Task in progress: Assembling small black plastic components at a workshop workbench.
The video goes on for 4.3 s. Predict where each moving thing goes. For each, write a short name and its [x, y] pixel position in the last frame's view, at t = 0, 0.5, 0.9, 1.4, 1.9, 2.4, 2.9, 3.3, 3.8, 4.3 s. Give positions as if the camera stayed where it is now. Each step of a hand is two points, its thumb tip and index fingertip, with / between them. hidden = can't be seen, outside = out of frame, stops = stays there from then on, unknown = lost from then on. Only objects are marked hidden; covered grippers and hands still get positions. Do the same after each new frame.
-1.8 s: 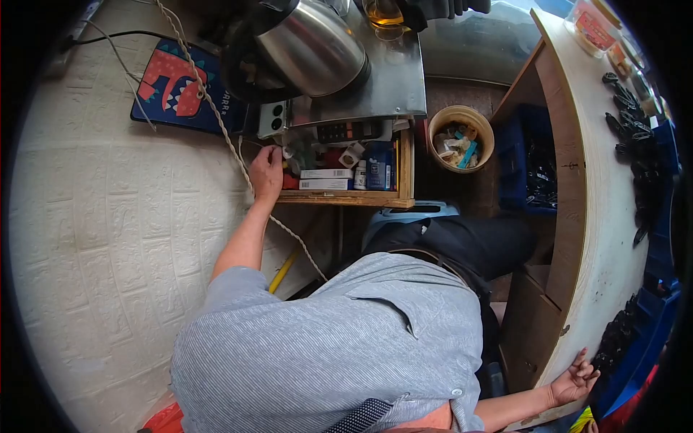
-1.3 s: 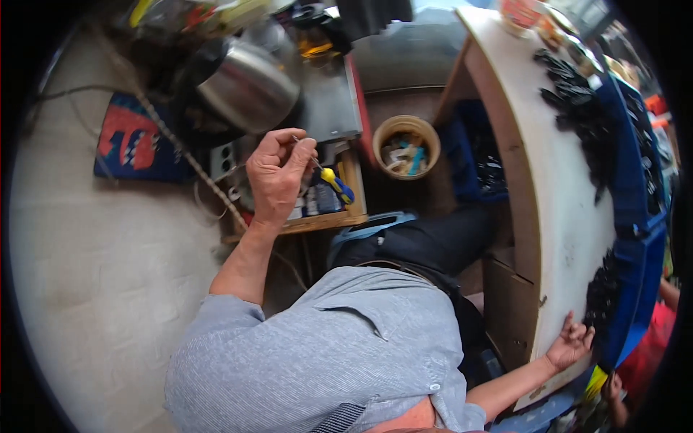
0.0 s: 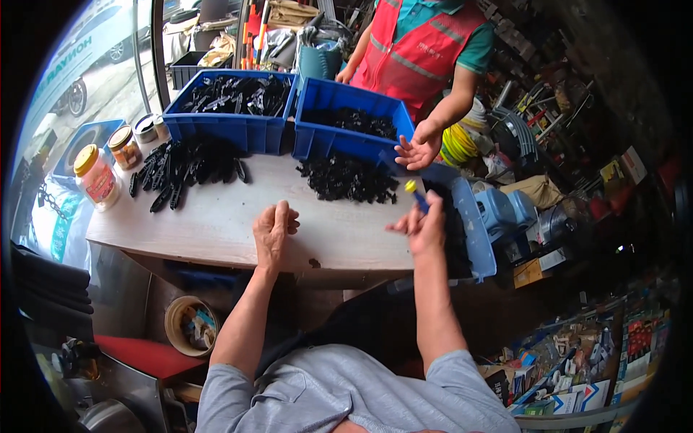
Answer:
blue and yellow screwdriver: [415, 193] [438, 163] [432, 28] stops
left hand: [283, 202]/[291, 215] [295, 211]/[298, 218] stops
right hand: [432, 193]/[417, 210] [457, 168]/[437, 176] [445, 172]/[427, 181] [415, 205]/[407, 212] [406, 217]/[401, 222] stops

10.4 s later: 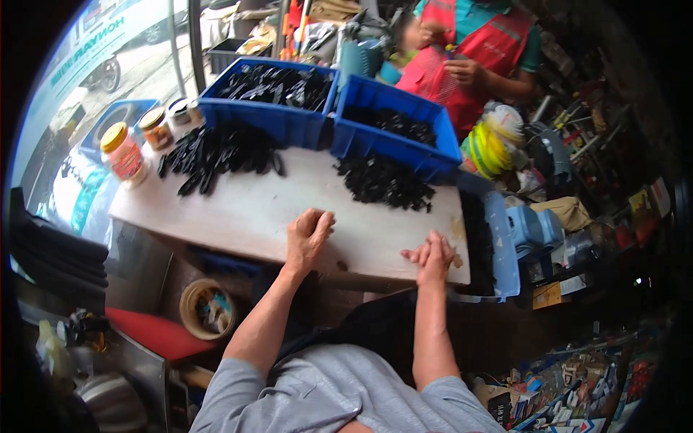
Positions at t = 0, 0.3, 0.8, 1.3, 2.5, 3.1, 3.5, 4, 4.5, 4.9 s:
long black plastic housing: [278, 163] [278, 163] [279, 161] [293, 161] [310, 201] [310, 201] [319, 198] [317, 213] [357, 235] [356, 234]
small black plastic clip: hidden hidden hidden hidden [391, 226] [378, 226] [376, 230] [376, 227] [375, 231] hidden
left hand: [329, 214]/[330, 221] [336, 211]/[336, 216] [274, 174]/[275, 162] [287, 172]/[287, 163] [381, 226]/[384, 209] [372, 221]/[373, 225] [325, 205]/[314, 196] [312, 222]/[309, 205] [367, 239]/[366, 228] [368, 233]/[367, 232]
right hand: [438, 232]/[432, 243] [438, 228]/[435, 237] [433, 225]/[429, 231] [437, 209]/[438, 216] [400, 226]/[399, 234] [386, 225]/[384, 225] [384, 228]/[385, 228] [386, 225]/[386, 225] [378, 229]/[379, 224] [377, 227]/[376, 224]

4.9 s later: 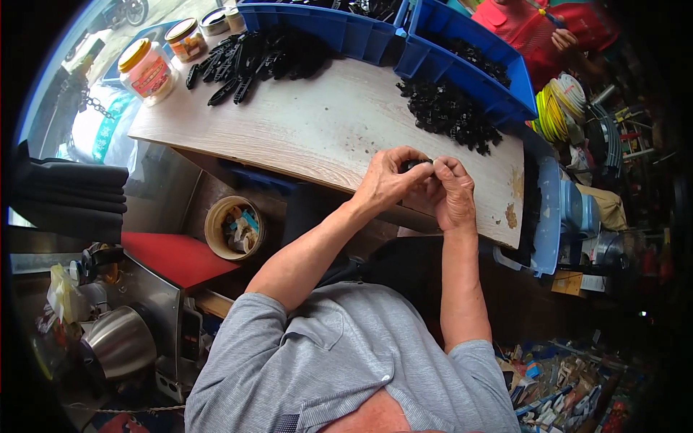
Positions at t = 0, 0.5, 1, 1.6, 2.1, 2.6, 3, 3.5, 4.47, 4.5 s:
long black plastic housing: [415, 166] [419, 168] [446, 163] hidden hidden hidden hidden hidden hidden hidden
long black plastic housing: hidden hidden hidden [316, 66] [370, 121] [366, 122] [366, 122] [366, 122] [416, 154] [423, 160]
small black plastic clip: hidden hidden hidden hidden [488, 147] [491, 153] [468, 168] [461, 164] [445, 162] [447, 162]
left hand: [428, 167]/[426, 165] [418, 160]/[417, 165] [303, 78]/[305, 62] [311, 77]/[312, 69] [354, 121]/[353, 117] [368, 141]/[369, 137] [456, 172]/[450, 162] [458, 166]/[458, 167] [414, 162]/[415, 149] [420, 168]/[421, 156]
right hand: [439, 162]/[438, 158] [430, 160]/[428, 173] [467, 164]/[458, 192] [506, 168]/[502, 172] [490, 142]/[490, 144] [494, 150]/[495, 155] [473, 165]/[472, 167] [465, 171]/[464, 170] [456, 166]/[454, 164] [456, 166]/[454, 164]

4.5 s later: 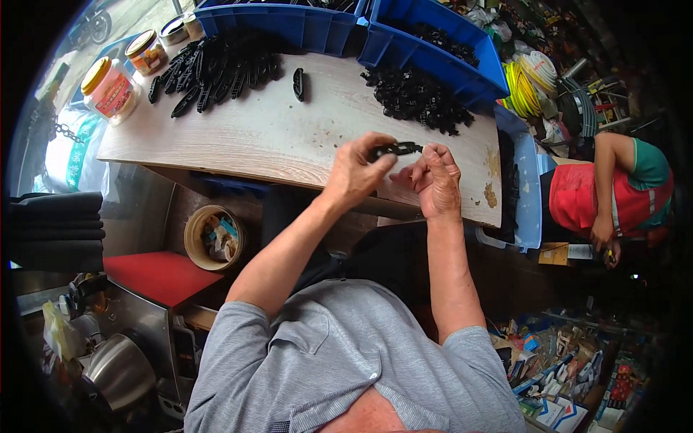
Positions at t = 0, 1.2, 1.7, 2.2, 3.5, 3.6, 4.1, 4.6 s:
long black plastic housing: [394, 149] [407, 163] hidden hidden hidden hidden hidden hidden
long black plastic housing: [299, 83] [299, 83] [319, 85] [346, 108] [338, 111] [338, 111] [344, 108] [395, 156]
small black plastic clip: hidden hidden hidden [450, 132] [415, 158] stops
left hand: [391, 157]/[391, 145] [403, 158]/[403, 162] [309, 97]/[309, 90] [332, 129]/[340, 117] [411, 152]/[410, 155] [405, 149]/[405, 154] [337, 117]/[329, 99] [401, 165]/[403, 154]
right hand: [429, 152]/[427, 150] [415, 156]/[415, 170] [489, 149]/[486, 152] [452, 133]/[452, 133] [415, 164]/[418, 159] [412, 165]/[415, 158] [416, 159]/[417, 155] [421, 154]/[421, 148]

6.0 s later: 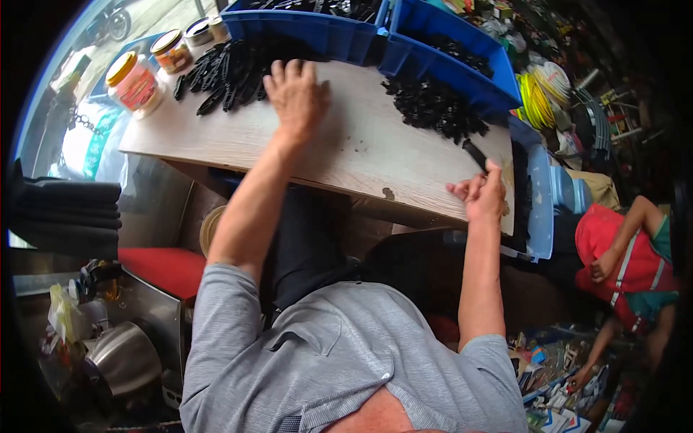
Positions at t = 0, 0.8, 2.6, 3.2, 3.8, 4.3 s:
long black plastic housing: hidden [342, 110] [393, 142] [410, 160] [419, 159] [466, 155]
small black plastic clip: hidden [462, 142] [432, 153] [426, 157] hidden hidden
left hand: [323, 82]/[312, 63] [366, 151]/[363, 136] [387, 145]/[385, 131] [420, 166]/[419, 157] [414, 153]/[414, 159] [317, 88]/[305, 73]
right hand: [490, 161]/[478, 172] [464, 140]/[468, 150] [444, 154]/[439, 154] [432, 156]/[433, 152] [430, 153]/[428, 161] [481, 156]/[473, 175]

